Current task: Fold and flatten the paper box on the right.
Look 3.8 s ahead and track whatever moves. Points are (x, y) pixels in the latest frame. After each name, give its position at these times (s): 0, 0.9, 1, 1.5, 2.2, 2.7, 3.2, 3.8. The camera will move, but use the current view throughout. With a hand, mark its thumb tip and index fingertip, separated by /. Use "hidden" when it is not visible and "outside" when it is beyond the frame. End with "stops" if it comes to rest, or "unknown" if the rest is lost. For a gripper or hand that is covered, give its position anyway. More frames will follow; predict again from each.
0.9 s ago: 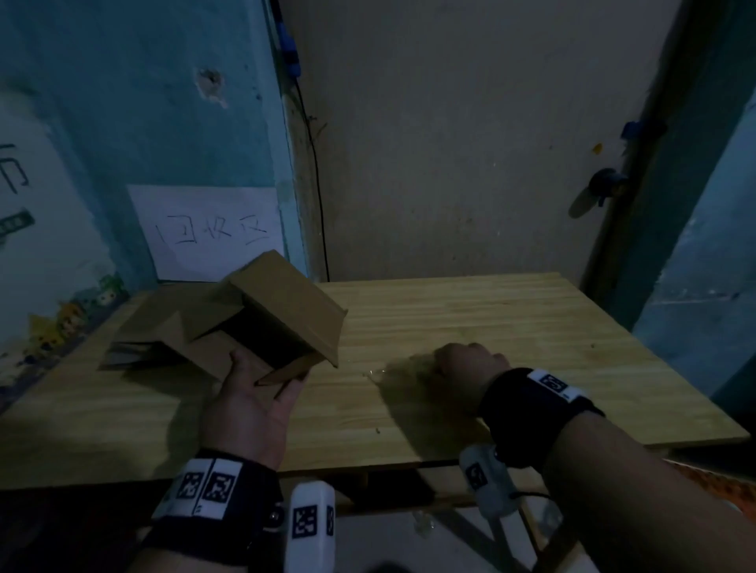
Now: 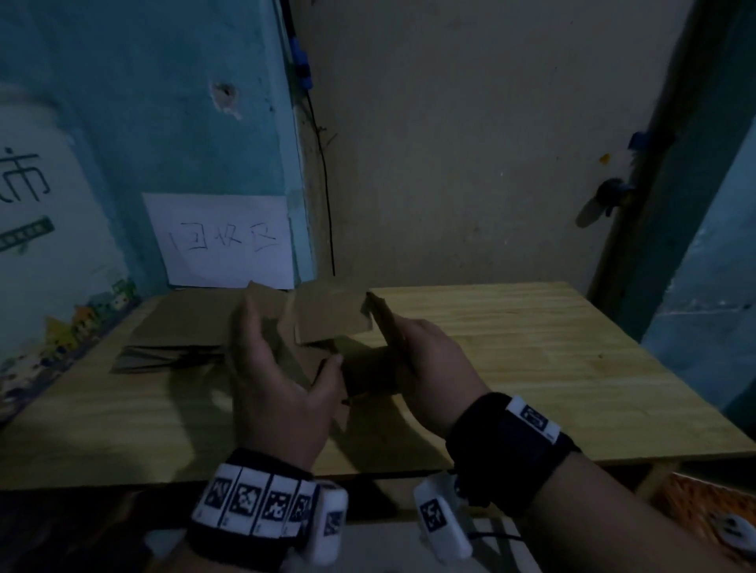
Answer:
brown cardboard box: (325, 337) (348, 319) (338, 319) (306, 314) (229, 297) (212, 328) (220, 332) (225, 320)
left hand: (339, 360)/(258, 294) (267, 302)/(308, 318) (293, 315)/(308, 319) (251, 327)/(274, 323) (191, 303)/(173, 297) (177, 320)/(141, 318) (178, 340)/(176, 327) (189, 324)/(182, 310)
right hand: (400, 352)/(378, 303) (412, 326)/(404, 283) (398, 334)/(394, 283) (365, 298)/(364, 298) (287, 291)/(300, 273) (254, 314)/(270, 330) (235, 356)/(272, 334) (262, 324)/(274, 321)

